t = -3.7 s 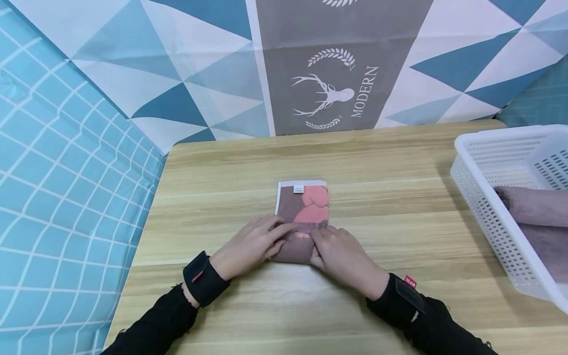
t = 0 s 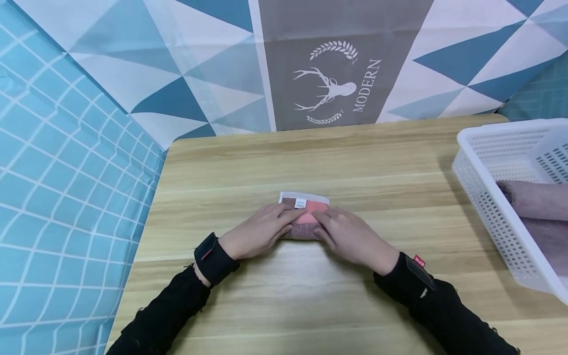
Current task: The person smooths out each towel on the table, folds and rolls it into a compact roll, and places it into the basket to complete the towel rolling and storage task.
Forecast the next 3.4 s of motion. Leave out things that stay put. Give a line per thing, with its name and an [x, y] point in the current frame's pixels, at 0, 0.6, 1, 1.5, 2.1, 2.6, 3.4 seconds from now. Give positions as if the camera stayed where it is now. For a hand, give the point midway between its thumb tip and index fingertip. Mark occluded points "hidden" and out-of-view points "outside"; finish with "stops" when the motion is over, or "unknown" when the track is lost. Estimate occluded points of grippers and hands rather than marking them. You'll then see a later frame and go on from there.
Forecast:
pink and brown patterned towel: [304, 218] [306, 230] [309, 230] [314, 228] [320, 232] [364, 221] hidden
left hand: [295, 221] [294, 229] [299, 228] [303, 228] [308, 236] [349, 226] unknown
right hand: [309, 224] [312, 229] [321, 226] [314, 228] [325, 237] [374, 226] unknown

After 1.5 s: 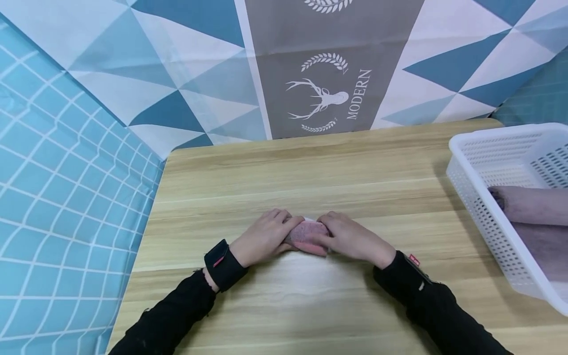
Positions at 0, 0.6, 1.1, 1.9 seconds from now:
pink and brown patterned towel: [308, 236] [314, 239] [356, 228] hidden
left hand: [297, 235] [302, 243] [342, 233] unknown
right hand: [308, 235] [319, 244] [366, 232] unknown

